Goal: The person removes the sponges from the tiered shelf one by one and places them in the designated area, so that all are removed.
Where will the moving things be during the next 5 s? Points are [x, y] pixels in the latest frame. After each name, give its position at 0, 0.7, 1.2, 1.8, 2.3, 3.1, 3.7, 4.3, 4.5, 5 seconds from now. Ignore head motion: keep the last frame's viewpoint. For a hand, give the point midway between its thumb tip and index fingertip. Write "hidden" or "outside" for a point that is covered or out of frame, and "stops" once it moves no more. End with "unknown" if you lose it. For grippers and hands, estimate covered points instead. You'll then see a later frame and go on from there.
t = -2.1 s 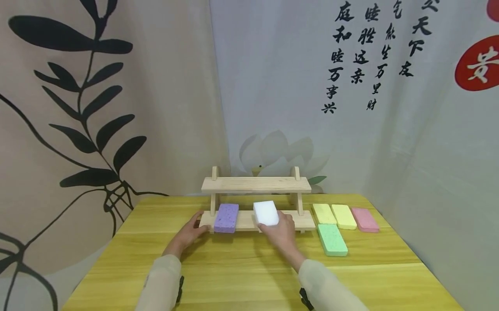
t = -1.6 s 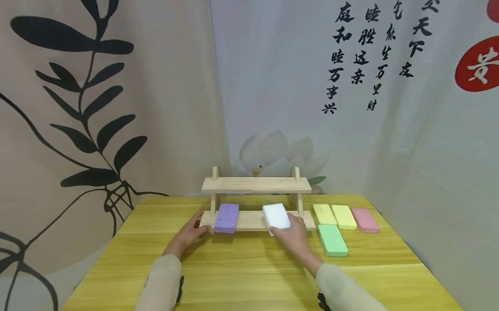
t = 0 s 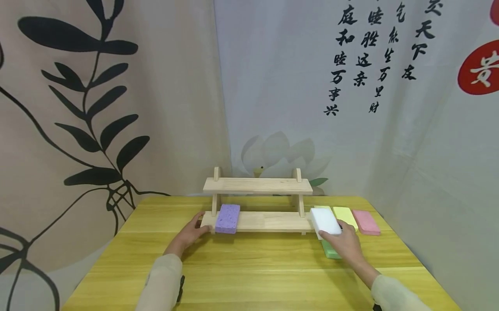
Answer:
white sponge: [325, 222] [347, 225] [358, 235] [356, 240] stops
right hand: [324, 226] [346, 229] [355, 238] [355, 242] [356, 241] [346, 227] [318, 218] [283, 213] [274, 214] [254, 214]

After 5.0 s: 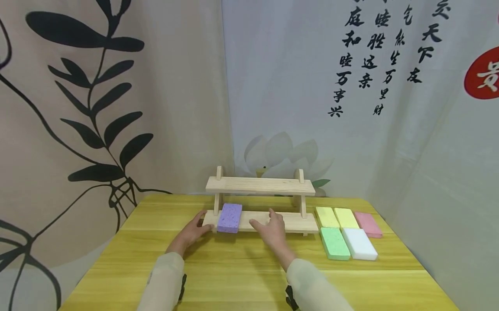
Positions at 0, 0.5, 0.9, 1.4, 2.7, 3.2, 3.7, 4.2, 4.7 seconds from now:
purple sponge: [230, 218] [230, 218] [230, 217] [230, 217] [234, 216] [243, 218] [253, 219] [264, 220] [283, 219]
right hand: [256, 214] [234, 216] [228, 218] [223, 220] [231, 222] [242, 223] [253, 224] [264, 224] [283, 223]

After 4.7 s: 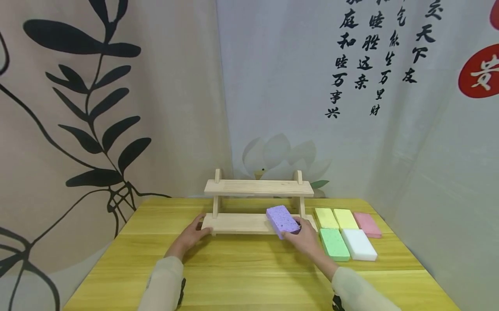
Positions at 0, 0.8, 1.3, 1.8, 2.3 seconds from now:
purple sponge: [282, 221] [321, 222] [350, 222] [371, 230] [388, 240]
right hand: [282, 225] [323, 226] [350, 227] [372, 233] [389, 244]

